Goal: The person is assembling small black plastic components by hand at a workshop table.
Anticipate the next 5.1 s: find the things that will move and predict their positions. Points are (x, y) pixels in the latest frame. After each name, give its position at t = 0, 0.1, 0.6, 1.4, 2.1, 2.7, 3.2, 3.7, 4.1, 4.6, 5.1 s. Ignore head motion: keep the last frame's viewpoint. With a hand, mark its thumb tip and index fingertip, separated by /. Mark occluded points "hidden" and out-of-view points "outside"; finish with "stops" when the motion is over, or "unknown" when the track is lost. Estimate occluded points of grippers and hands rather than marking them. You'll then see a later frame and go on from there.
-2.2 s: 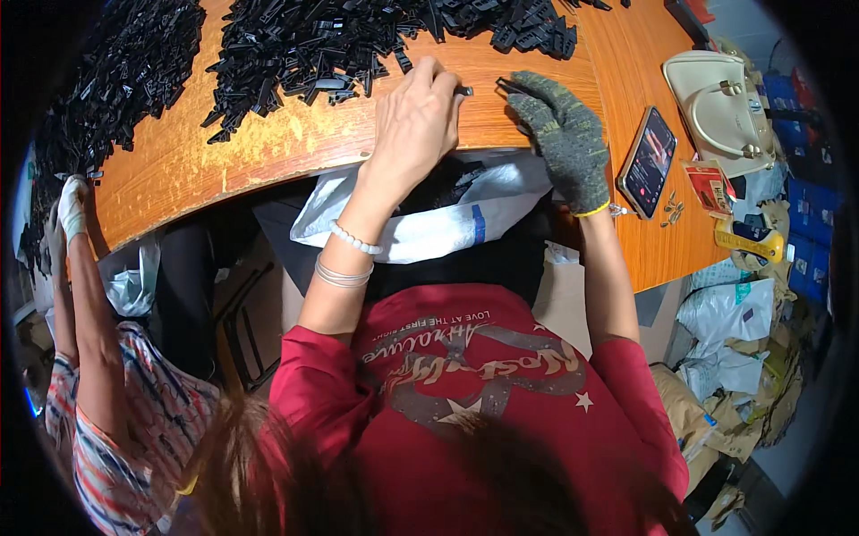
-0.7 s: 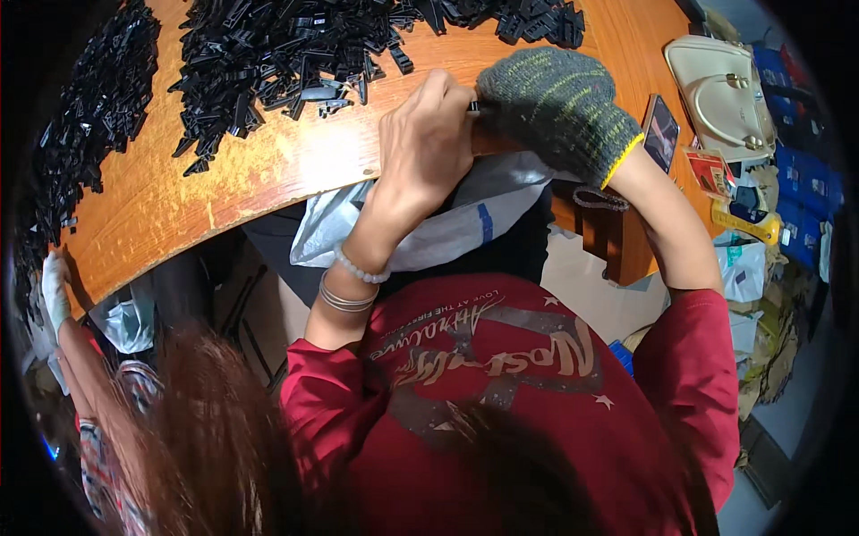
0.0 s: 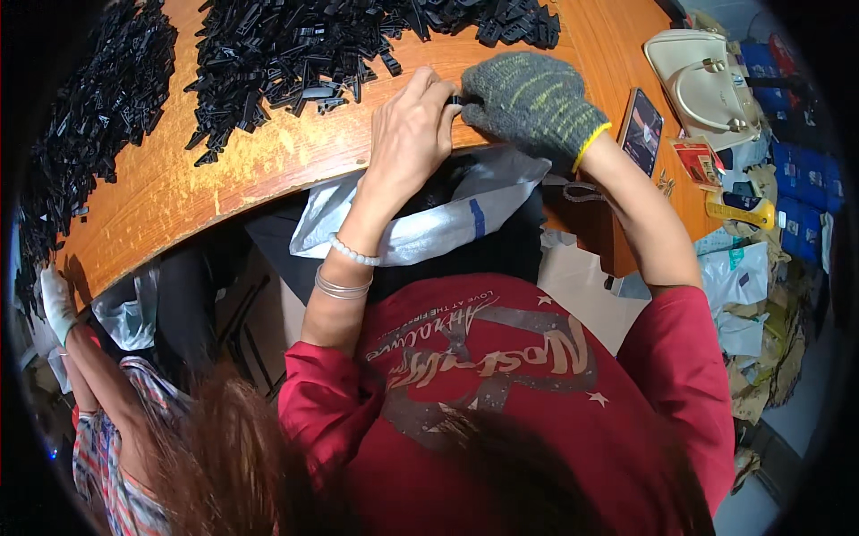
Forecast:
black plastic clip body: (471, 99) (473, 98) (518, 119) hidden hidden hidden hidden hidden hidden hidden hidden
small black plastic clip insert: (454, 99) (451, 97) (459, 122) hidden hidden hidden hidden hidden hidden hidden hidden
black plastic clip body: hidden hidden hidden hidden (464, 47) (483, 90) (510, 88) (487, 99) (480, 106) (496, 110) (515, 115)
small black plastic clip insert: hidden hidden hidden hidden hidden (446, 89) (454, 102) (458, 101) (462, 103) (462, 102) (464, 117)
left hand: (455, 104)/(451, 92) (450, 105)/(446, 92) (444, 112)/(462, 103) (440, 67)/(427, 71) (435, 84)/(422, 89) (434, 97)/(426, 87) (448, 108)/(438, 97) (452, 104)/(445, 95) (453, 105)/(452, 96) (453, 111)/(458, 97) (453, 113)/(461, 107)
right hand: (471, 106)/(481, 92) (468, 111)/(477, 92) (515, 134)/(496, 105) (488, 184)/(470, 145) (477, 128)/(481, 77) (486, 120)/(472, 98) (507, 105)/(503, 80) (501, 121)/(488, 97) (494, 115)/(487, 92) (477, 116)/(482, 99) (513, 134)/(495, 104)

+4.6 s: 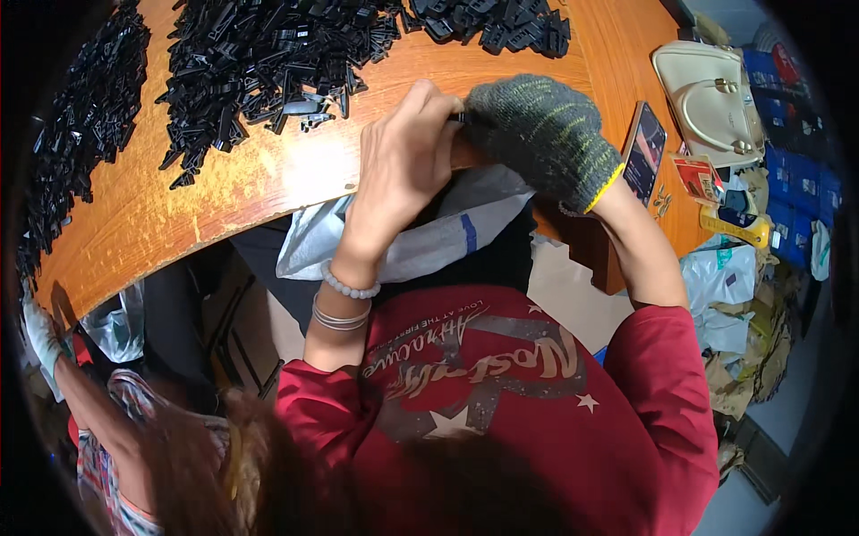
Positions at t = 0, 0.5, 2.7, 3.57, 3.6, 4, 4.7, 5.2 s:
black plastic clip body: (497, 128) (518, 138) hidden hidden hidden hidden hidden hidden
small black plastic clip insert: (459, 117) (462, 138) hidden hidden hidden hidden hidden hidden
black plastic clip body: hidden hidden (511, 80) (481, 92) (479, 92) (486, 99) (461, 102) (491, 117)
small black plastic clip insert: hidden hidden hidden (428, 74) (434, 82) (450, 95) (441, 101) (443, 101)
left hand: (449, 126)/(455, 111) (451, 134)/(459, 125) (451, 88)/(445, 82) (430, 76)/(412, 70) (433, 81)/(414, 75) (440, 88)/(431, 84) (442, 108)/(437, 97) (441, 111)/(434, 100)
right hand: (474, 130)/(481, 111) (515, 158)/(498, 125) (500, 132)/(493, 95) (488, 149)/(484, 110) (491, 150)/(487, 111) (498, 120)/(496, 95) (468, 109)/(479, 92) (469, 114)/(472, 100)

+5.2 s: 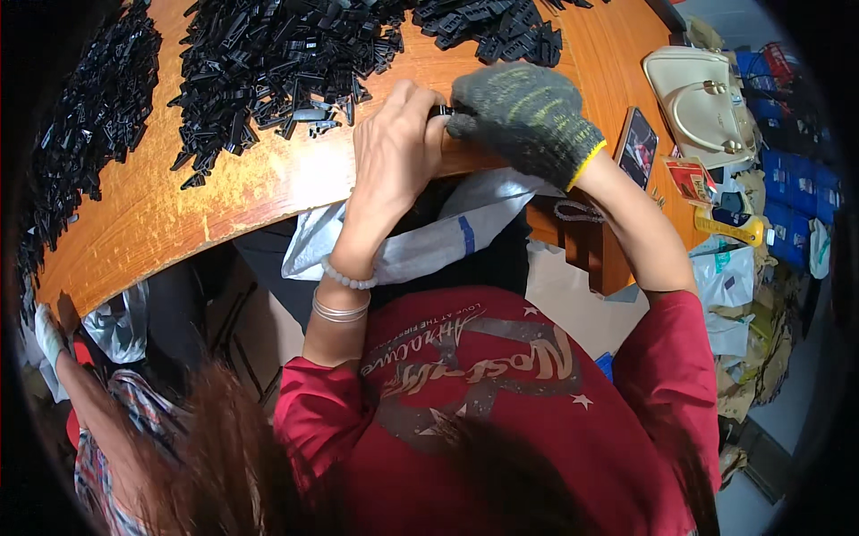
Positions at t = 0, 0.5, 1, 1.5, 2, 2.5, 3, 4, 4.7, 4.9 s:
black plastic clip body: (487, 125) (517, 141) hidden hidden hidden hidden hidden hidden hidden hidden
small black plastic clip insert: (442, 110) (477, 148) hidden hidden hidden hidden hidden hidden hidden hidden
black plastic clip body: hidden hidden hidden hidden (467, 82) (499, 140) (478, 121) (474, 126) (486, 134) (490, 137)
left hand: (440, 120)/(433, 109) (465, 138)/(484, 139) (464, 99)/(448, 103) (453, 35)/(436, 34) (445, 108)/(433, 113) (461, 150)/(455, 157) (353, 112)/(345, 113) (444, 123)/(430, 115) (430, 146)/(430, 136) (431, 146)/(428, 136)
right hand: (466, 122)/(469, 108) (521, 151)/(500, 127) (508, 193)/(487, 170) (488, 187)/(471, 169) (495, 147)/(481, 118) (498, 163)/(489, 98) (490, 141)/(483, 118) (486, 152)/(471, 127) (453, 144)/(460, 127) (442, 156)/(458, 131)

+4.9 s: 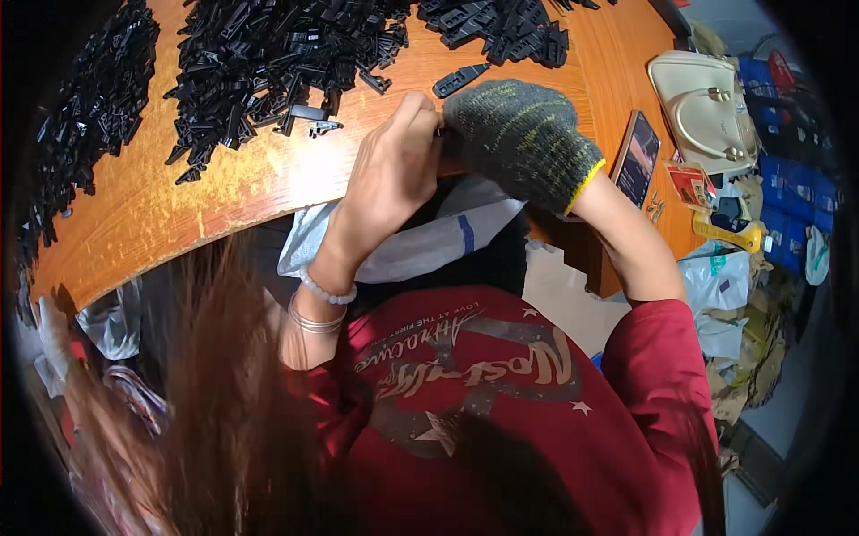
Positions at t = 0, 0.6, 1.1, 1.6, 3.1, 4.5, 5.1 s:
black plastic clip body: (497, 136) (510, 146) (528, 156) hidden hidden hidden hidden
small black plastic clip insert: (440, 133) (454, 149) (496, 156) hidden hidden hidden hidden
black plastic clip body: (460, 79) (460, 79) (460, 79) (461, 78) (489, 120) (514, 137) (512, 172)
small black plastic clip insert: hidden hidden hidden hidden (458, 113) (461, 132) hidden
left hand: (436, 143)/(434, 133) (449, 147)/(450, 137) (493, 149)/(487, 148) (458, 87)/(432, 71) (452, 104)/(444, 99) (452, 130)/(456, 123) (488, 148)/(462, 148)
right hand: (447, 154)/(464, 129) (507, 170)/(498, 137) (517, 174)/(504, 147) (504, 200)/(483, 171) (492, 139)/(487, 107) (514, 145)/(504, 115) (505, 175)/(493, 147)

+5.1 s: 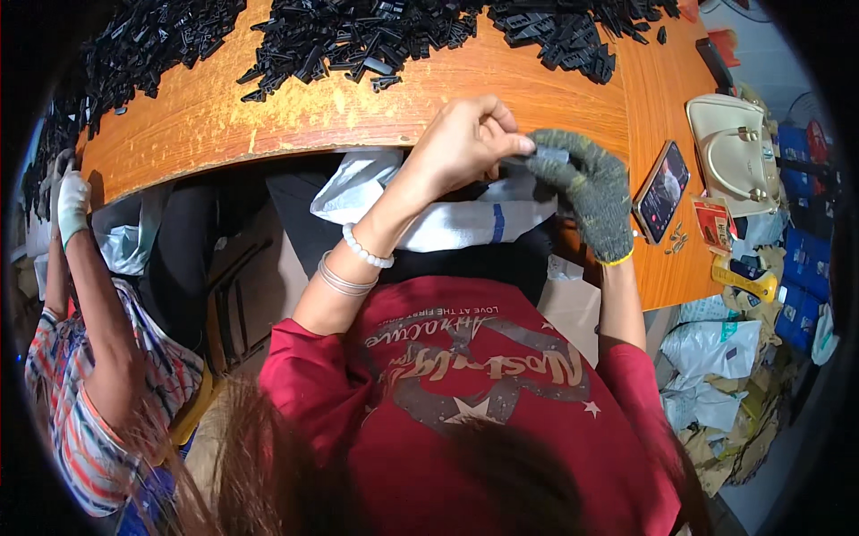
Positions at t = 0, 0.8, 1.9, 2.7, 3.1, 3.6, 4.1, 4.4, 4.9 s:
black plastic clip body: hidden (524, 114) (549, 108) hidden hidden (568, 144) (571, 159) hidden hidden
small black plastic clip insert: hidden hidden (520, 108) (514, 113) (519, 109) (519, 129) hidden hidden hidden
left hand: (528, 137)/(505, 135) (503, 83)/(486, 76) (516, 108)/(517, 98) (514, 108)/(518, 86) (518, 111)/(516, 91) (514, 123)/(506, 88) (551, 150)/(518, 116) (524, 43)/(505, 21) (550, 120)/(543, 107)
right hand: (541, 164)/(533, 139) (548, 111)/(538, 101) (559, 124)/(559, 104) (539, 126)/(544, 114) (534, 121)/(541, 115) (549, 154)/(549, 128) (547, 166)/(543, 142) (517, 192)/(512, 169) (558, 114)/(551, 92)

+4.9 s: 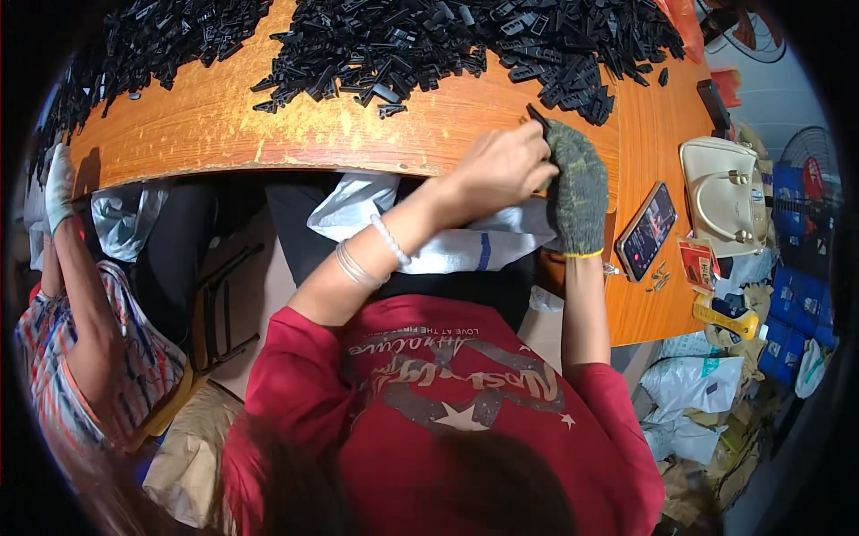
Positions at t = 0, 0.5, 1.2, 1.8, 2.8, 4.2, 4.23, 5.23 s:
black plastic clip body: (538, 118) (552, 124) (533, 141) (522, 135) (515, 133) (518, 93) stops
small black plastic clip insert: hidden hidden (499, 130) (501, 132) (492, 121) (515, 108) stops
left hand: (543, 159)/(537, 146) (494, 119)/(494, 105) (498, 134)/(497, 123) (503, 131)/(498, 123) (495, 129)/(492, 115) (526, 134)/(520, 125) (517, 117)/(514, 106) (492, 145)/(490, 131)
right hand: (552, 153)/(547, 131) (568, 142)/(558, 128) (541, 161)/(541, 141) (534, 144)/(537, 124) (508, 145)/(515, 119) (542, 139)/(535, 122) (546, 129)/(536, 120) (525, 179)/(521, 151)

